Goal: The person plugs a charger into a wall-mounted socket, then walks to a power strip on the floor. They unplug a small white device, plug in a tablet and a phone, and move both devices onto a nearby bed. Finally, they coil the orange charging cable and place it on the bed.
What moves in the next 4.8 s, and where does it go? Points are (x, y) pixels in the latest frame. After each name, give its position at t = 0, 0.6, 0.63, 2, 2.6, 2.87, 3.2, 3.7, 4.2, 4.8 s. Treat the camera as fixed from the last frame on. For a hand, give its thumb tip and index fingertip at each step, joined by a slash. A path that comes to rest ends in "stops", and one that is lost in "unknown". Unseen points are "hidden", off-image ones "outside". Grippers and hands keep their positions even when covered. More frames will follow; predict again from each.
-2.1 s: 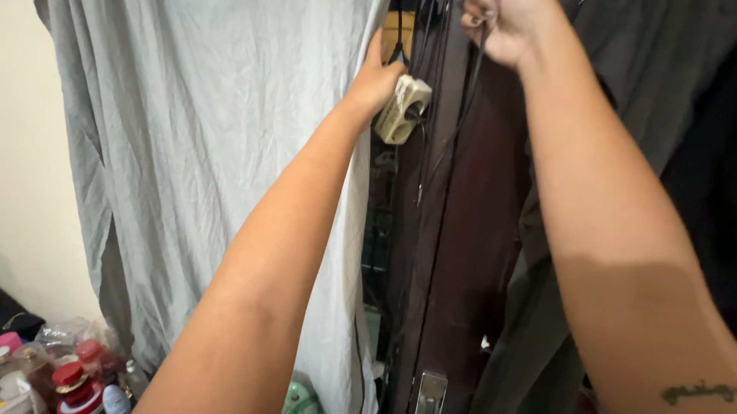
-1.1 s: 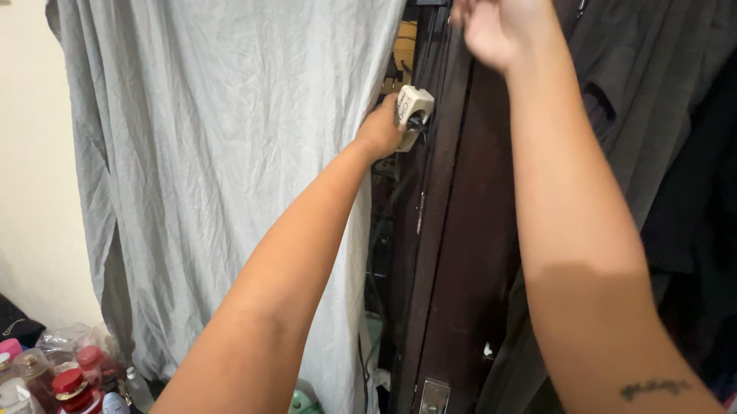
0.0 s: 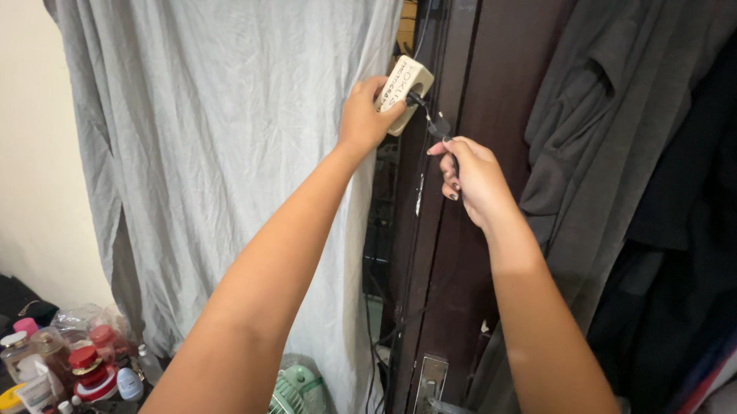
cream two-socket power strip: (404, 93) (417, 98) (418, 98) (415, 100) (410, 104) stops
black plug with cord: (440, 128) (425, 130) (426, 130) (412, 124) (406, 129) stops
left hand: (403, 102)/(392, 81) (405, 97)/(418, 106) (403, 96)/(417, 105) (389, 103)/(413, 103) (385, 109)/(407, 113) (384, 135)/(401, 143) (366, 182)/(373, 169) (353, 199)/(357, 182) (358, 193)/(363, 178) (379, 173)/(378, 152)
right hand: (449, 140)/(435, 152) (429, 136)/(441, 145) (430, 136)/(442, 144) (415, 125)/(423, 134) (404, 133)/(415, 135) (408, 152)/(416, 138) (427, 177)/(434, 157) (441, 194)/(454, 167) (446, 189)/(459, 160) (444, 169)/(455, 142)

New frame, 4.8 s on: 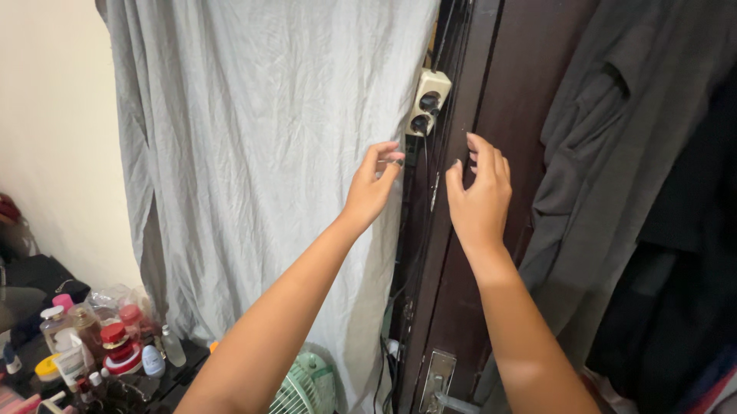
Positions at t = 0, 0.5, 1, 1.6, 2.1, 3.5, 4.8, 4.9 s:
cream two-socket power strip: (427, 103) (430, 97) (426, 101) (436, 103) (433, 102) (434, 117) hidden hidden
left hand: (396, 166)/(396, 147) (425, 113)/(412, 83) (411, 114)/(405, 92) (423, 87)/(442, 97) (425, 95)/(434, 102) (243, 266)/(210, 226) unknown
right hand: (459, 163)/(470, 136) (431, 117)/(442, 106) (434, 114)/(440, 102) (444, 105)/(453, 100) (439, 101)/(452, 110) (325, 247)/(336, 201) unknown

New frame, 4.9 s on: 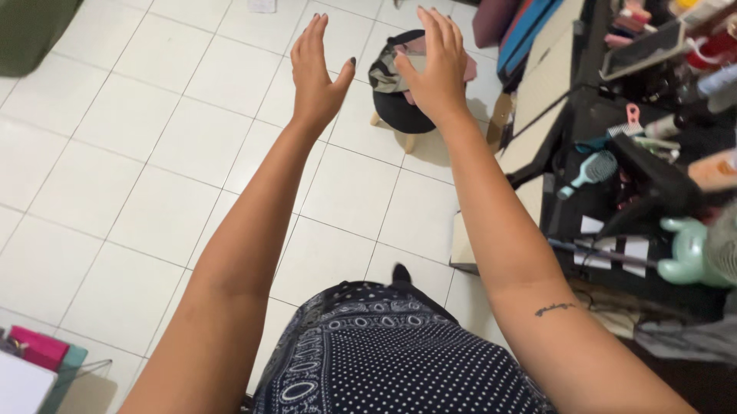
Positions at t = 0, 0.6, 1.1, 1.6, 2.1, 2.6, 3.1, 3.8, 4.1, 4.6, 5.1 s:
left hand: (351, 64)/(325, 18) (265, 35)/(220, 3) (122, 78)/(63, 66) outside outside outside outside outside outside outside outside
right hand: (400, 58)/(421, 12) (310, 19)/outside (149, 47)/(132, 6) outside outside outside outside outside outside outside outside

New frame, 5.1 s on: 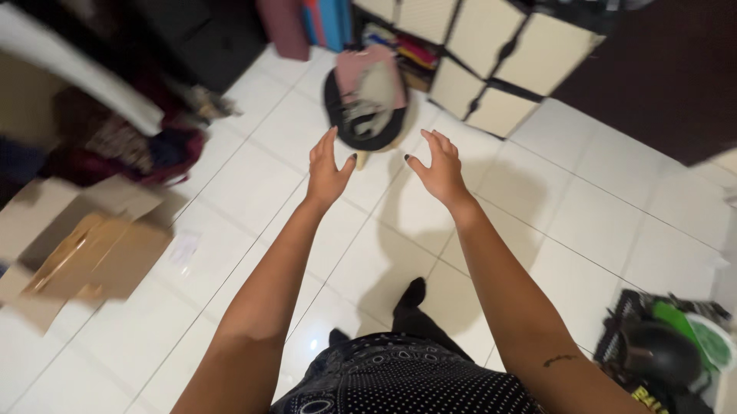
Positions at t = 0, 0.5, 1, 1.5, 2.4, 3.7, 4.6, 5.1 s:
left hand: (353, 160)/(334, 130) (548, 107)/(546, 70) (643, 4)/outside outside outside outside outside outside
right hand: (410, 160)/(425, 131) (601, 127)/(627, 108) (709, 11)/outside outside outside outside outside outside

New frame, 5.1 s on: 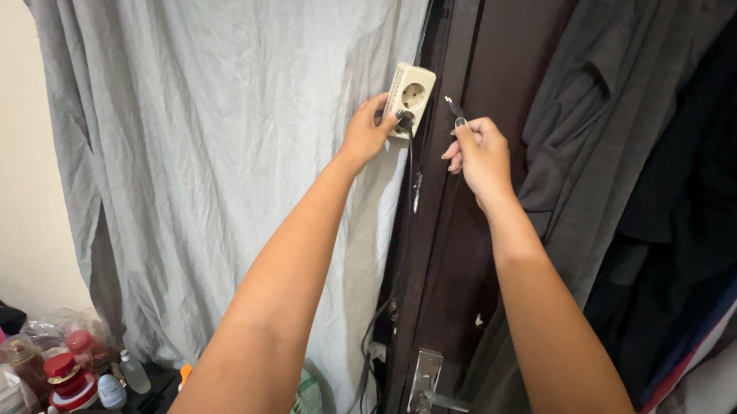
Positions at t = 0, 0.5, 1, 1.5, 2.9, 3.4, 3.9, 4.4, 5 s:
black plug with cord: (456, 109) (453, 103) (415, 116) (416, 122) (424, 86) (390, 139) (358, 329) (347, 396) outside
left hand: (395, 116)/(391, 95) (398, 118)/(394, 95) (400, 131)/(395, 106) (399, 136)/(386, 106) (340, 91)/(343, 83) (351, 117)/(330, 80) unknown
right hand: (459, 125)/(457, 134) (452, 121)/(454, 128) (410, 121)/(417, 130) (409, 134)/(415, 142) (428, 104)/(421, 114) (390, 152)/(392, 158) (365, 345)/(365, 345) outside outside

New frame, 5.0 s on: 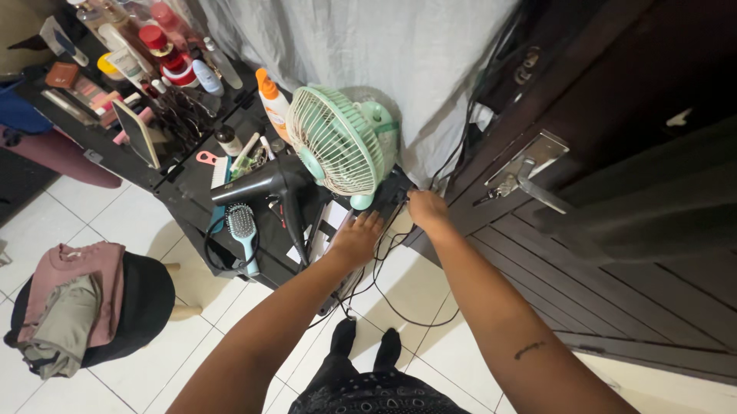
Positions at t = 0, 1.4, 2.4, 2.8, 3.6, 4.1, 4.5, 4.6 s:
left hand: (367, 245)/(379, 219) (418, 198)/(431, 146) unknown
right hand: (409, 202)/(409, 196) (450, 155)/(471, 124) unknown

